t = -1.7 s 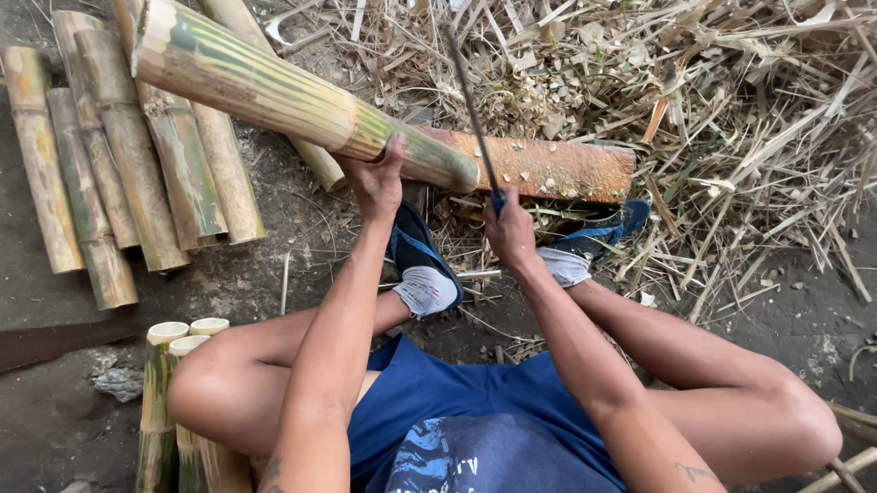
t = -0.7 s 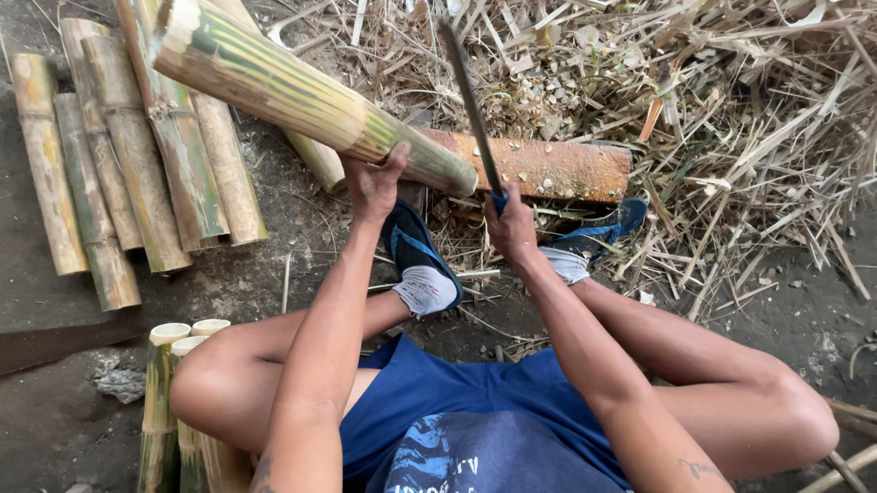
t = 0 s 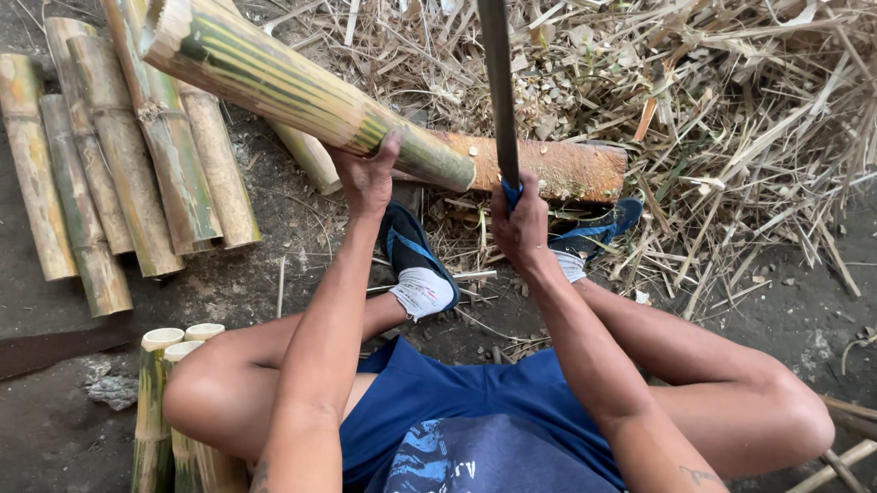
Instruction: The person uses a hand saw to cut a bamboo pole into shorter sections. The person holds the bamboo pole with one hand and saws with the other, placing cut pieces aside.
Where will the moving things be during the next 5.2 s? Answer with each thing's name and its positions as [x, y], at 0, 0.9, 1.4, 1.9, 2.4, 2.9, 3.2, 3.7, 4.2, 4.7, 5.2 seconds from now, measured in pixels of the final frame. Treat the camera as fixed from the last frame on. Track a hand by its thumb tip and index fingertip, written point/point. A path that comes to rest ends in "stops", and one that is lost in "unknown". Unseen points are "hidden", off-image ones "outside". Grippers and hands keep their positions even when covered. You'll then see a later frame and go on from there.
machete with blue handle: [502, 96] [476, 119] [453, 125] [475, 140] [473, 100] [470, 118] [472, 103] [462, 109] [476, 150] [485, 94] [473, 126]
left hand: [396, 139]/[322, 109] [399, 147]/[339, 112] [407, 150]/[353, 110] [398, 144]/[330, 110] [401, 144]/[321, 111] [401, 148]/[316, 123] [405, 152]/[340, 112] [406, 152]/[344, 111] [398, 153]/[344, 108] [397, 134]/[314, 107] [404, 140]/[321, 111]
right hand: [499, 188]/[511, 180] [495, 200]/[506, 193] [478, 193]/[492, 193] [489, 206]/[503, 203] [486, 190]/[497, 187] [485, 197]/[497, 194] [492, 196]/[504, 192] [483, 196]/[496, 192] [487, 214]/[499, 212] [492, 180]/[504, 175] [492, 190]/[501, 189]

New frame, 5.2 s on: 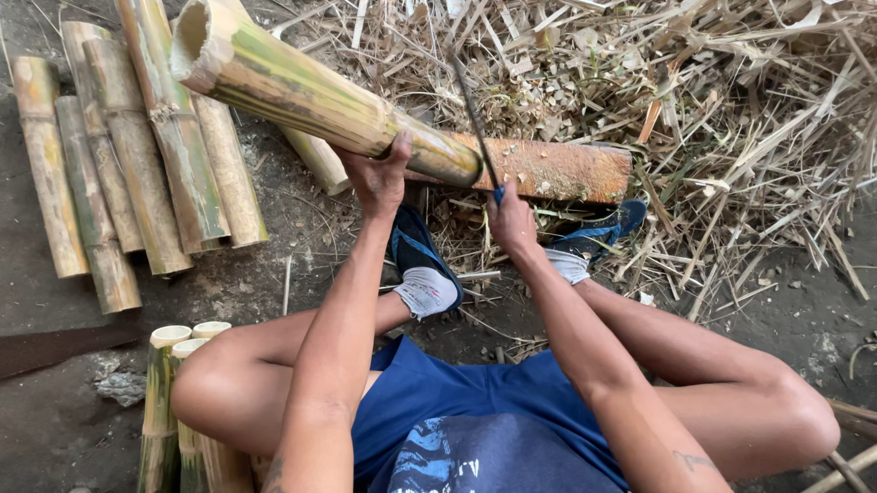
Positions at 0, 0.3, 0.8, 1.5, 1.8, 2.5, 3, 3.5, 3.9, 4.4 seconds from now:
machete with blue handle: [477, 130] [494, 96] [473, 96] [492, 99] [483, 148] [485, 142] [481, 139] [462, 126] [482, 143] [468, 145]
left hand: [410, 143]/[329, 115] [407, 149]/[355, 111] [414, 152]/[354, 108] [410, 138]/[335, 116] [414, 144]/[332, 123] [406, 145]/[328, 115] [403, 144]/[333, 111] [411, 148]/[335, 112] [410, 148]/[336, 114] [407, 151]/[354, 116]
right hand: [496, 192]/[505, 191] [501, 184]/[513, 180] [494, 187]/[504, 183] [504, 200]/[517, 190] [495, 206]/[508, 202] [498, 210]/[510, 202] [494, 197]/[507, 193] [483, 193]/[498, 191] [491, 201]/[504, 196] [493, 204]/[503, 199]

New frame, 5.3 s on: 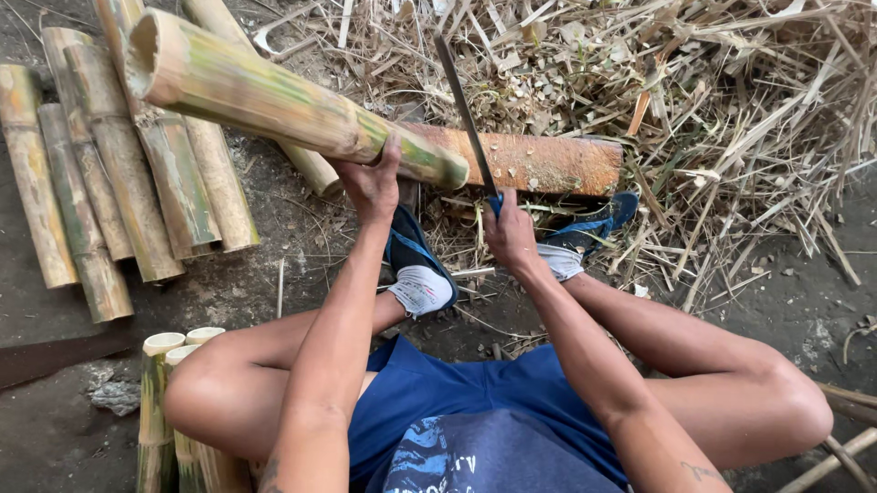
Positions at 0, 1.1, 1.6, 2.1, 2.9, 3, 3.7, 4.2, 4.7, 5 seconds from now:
green-striped bamboo section: [302, 114] [299, 114] [296, 108] [303, 116] [321, 111] [316, 102] [316, 110] [316, 93] [312, 98] [308, 105]
machete with blue handle: [469, 123] [470, 95] [463, 119] [462, 129] [477, 128] [483, 99] [469, 114] [485, 95] [472, 88] [478, 129]
left hand: [397, 143]/[318, 130] [393, 148]/[321, 127] [392, 144]/[328, 119] [390, 153]/[340, 125] [392, 134]/[313, 116] [391, 129]/[309, 114] [392, 132]/[307, 118] [398, 133]/[341, 96] [395, 134]/[342, 97] [390, 143]/[322, 108]
right hand: [488, 206]/[499, 197] [490, 190]/[499, 186] [484, 196]/[498, 191] [485, 199]/[497, 188] [493, 212]/[505, 201] [496, 208]/[510, 194] [487, 194]/[501, 186] [493, 190]/[506, 183] [488, 183]/[498, 179] [489, 193]/[504, 192]

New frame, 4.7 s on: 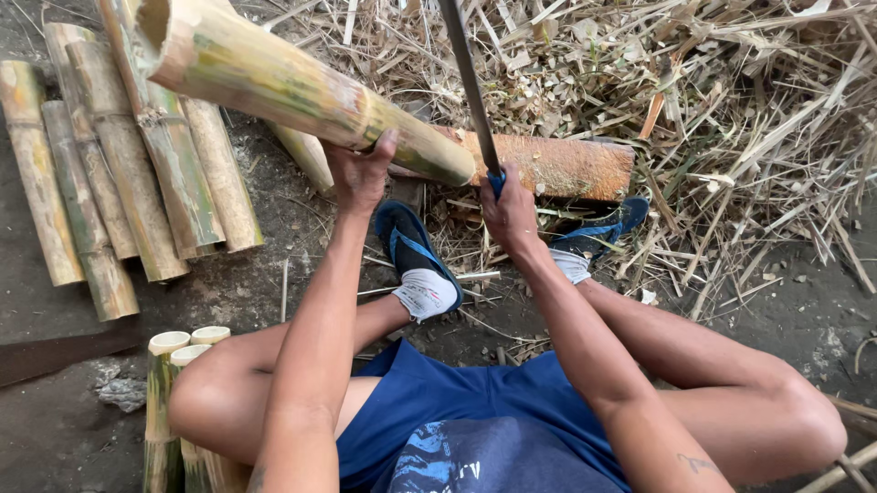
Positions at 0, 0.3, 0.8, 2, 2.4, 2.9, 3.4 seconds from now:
green-striped bamboo section: [311, 101] [308, 109] [300, 114] [313, 123] [318, 125] [339, 124] [332, 111]
machete with blue handle: [473, 90] [479, 131] [465, 102] [476, 129] [467, 142] [484, 169] [502, 77]
left hand: [395, 138]/[341, 100] [390, 147]/[321, 111] [387, 142]/[311, 117] [391, 158]/[333, 121] [391, 156]/[333, 119] [391, 136]/[343, 109] [396, 129]/[305, 108]
right hand: [488, 186]/[498, 182] [489, 196]/[504, 195] [483, 186]/[496, 180] [493, 193]/[506, 191] [483, 204]/[496, 201] [489, 230]/[498, 232] [503, 190]/[514, 178]

